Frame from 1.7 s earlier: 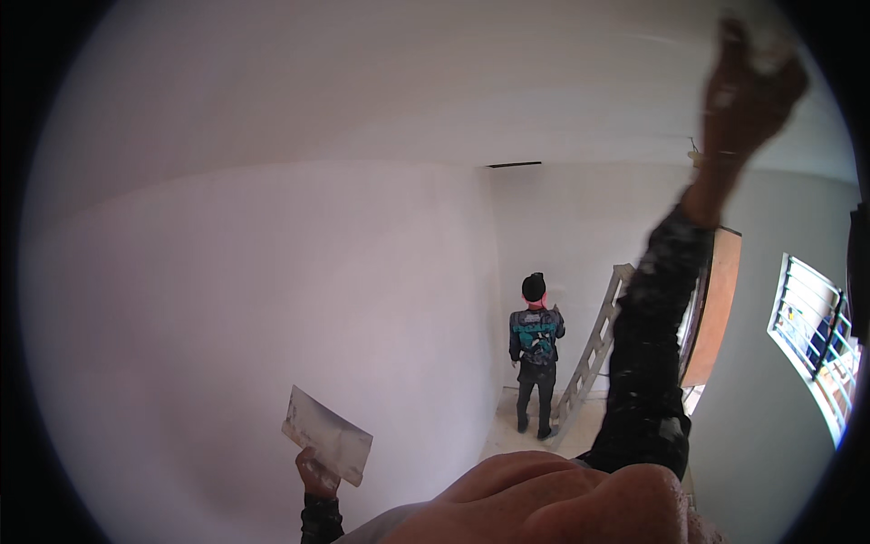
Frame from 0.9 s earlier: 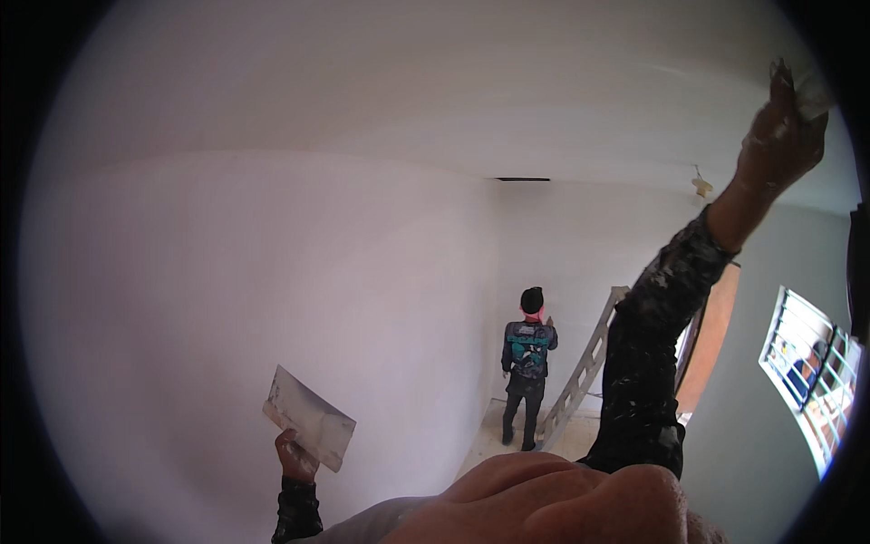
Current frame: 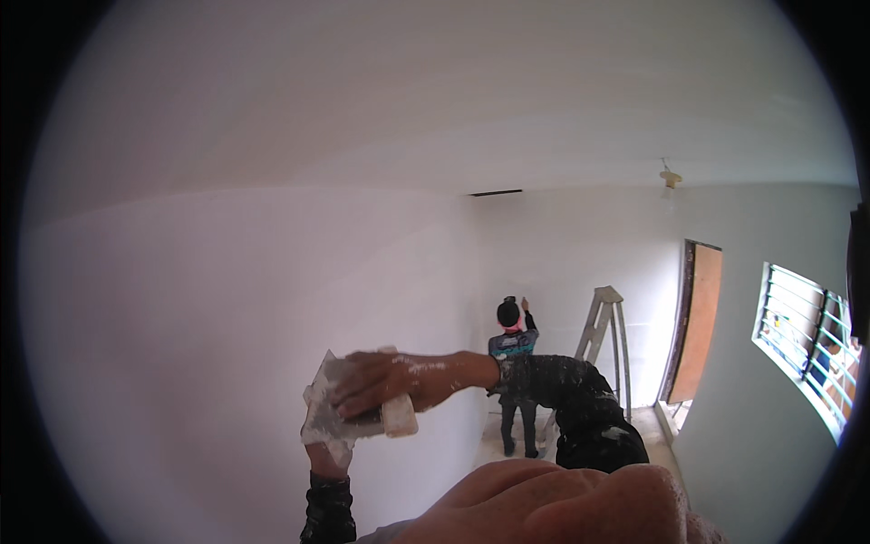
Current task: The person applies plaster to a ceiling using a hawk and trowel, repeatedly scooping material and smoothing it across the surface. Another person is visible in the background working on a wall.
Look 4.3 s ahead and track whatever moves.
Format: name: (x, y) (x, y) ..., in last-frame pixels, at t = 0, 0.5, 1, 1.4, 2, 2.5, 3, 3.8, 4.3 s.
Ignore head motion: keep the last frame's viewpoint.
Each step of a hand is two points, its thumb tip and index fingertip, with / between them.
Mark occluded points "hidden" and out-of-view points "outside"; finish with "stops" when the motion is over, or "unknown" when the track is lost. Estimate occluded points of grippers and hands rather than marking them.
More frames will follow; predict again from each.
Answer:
plaster-coated metal scraper with wooden grip: (321, 394) (344, 399) (348, 401) (345, 404) (338, 404) (330, 454) (315, 528) (289, 489) (246, 485)
steel plastering trowel with wooden grip: (359, 405) (584, 222) (636, 135) (710, 151) (450, 161) (422, 285) (263, 212) (342, 258) (284, 372)
left hand: (310, 418)/(321, 397) (316, 401)/(332, 378) (319, 403)/(340, 382) (321, 407)/(337, 388) (314, 402)/(332, 386) (308, 457)/(315, 446) (303, 538)/(294, 526) (271, 496)/(270, 480) (235, 502)/(232, 486)
right hand: (383, 423)/(341, 412) (618, 224)/(636, 140) (665, 128)/(671, 22) (696, 182)/(709, 152) (463, 195)/(451, 142) (428, 299)/(417, 286) (271, 202)/(262, 201) (375, 271)/(356, 254) (292, 361)/(278, 354)

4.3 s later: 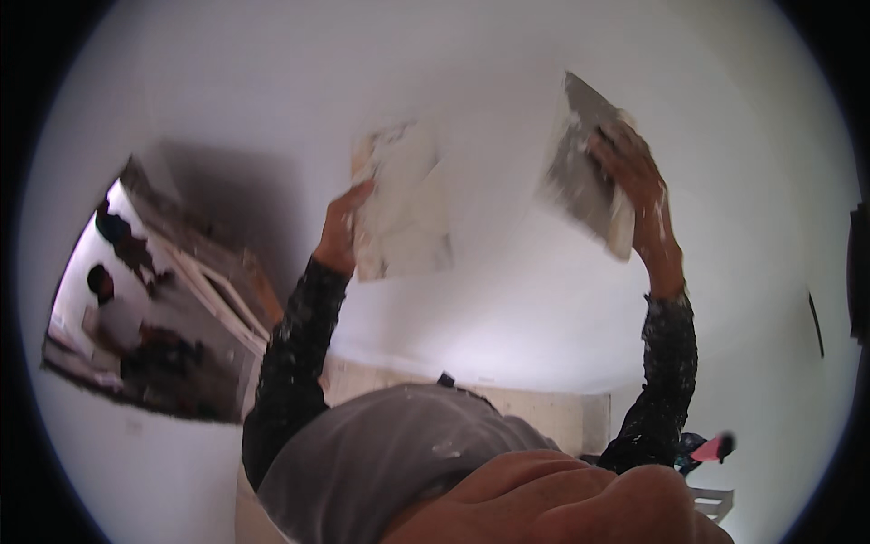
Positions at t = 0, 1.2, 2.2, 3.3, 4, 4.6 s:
plaster-coated metal scraper with wooden grip: (401, 200) (346, 196) (321, 251) (260, 262) (285, 220) (306, 190)
steel plastering trowel with wooden grip: (591, 166) (516, 179) (610, 26) outside outside outside
left hand: (364, 196)/(389, 186) (331, 215)/(323, 176) (288, 246)/(312, 225) (229, 256)/(256, 236) unknown
right hand: (615, 170)/(610, 142) (518, 203)/(504, 168) (631, 37)/(626, 28) outside outside outside

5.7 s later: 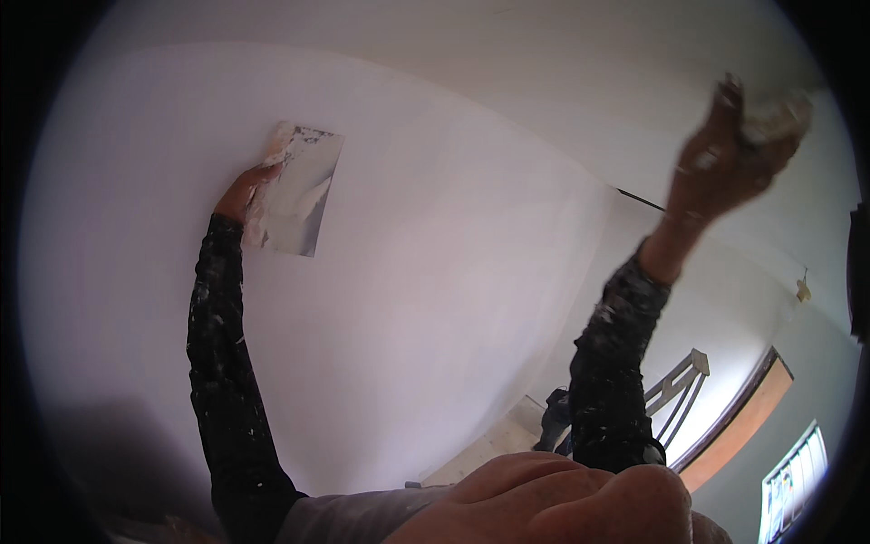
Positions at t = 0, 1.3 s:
steel plastering trowel with wooden grip: (772, 117) (677, 76)
right hand: (705, 89)/(723, 85) (539, 94)/(585, 55)

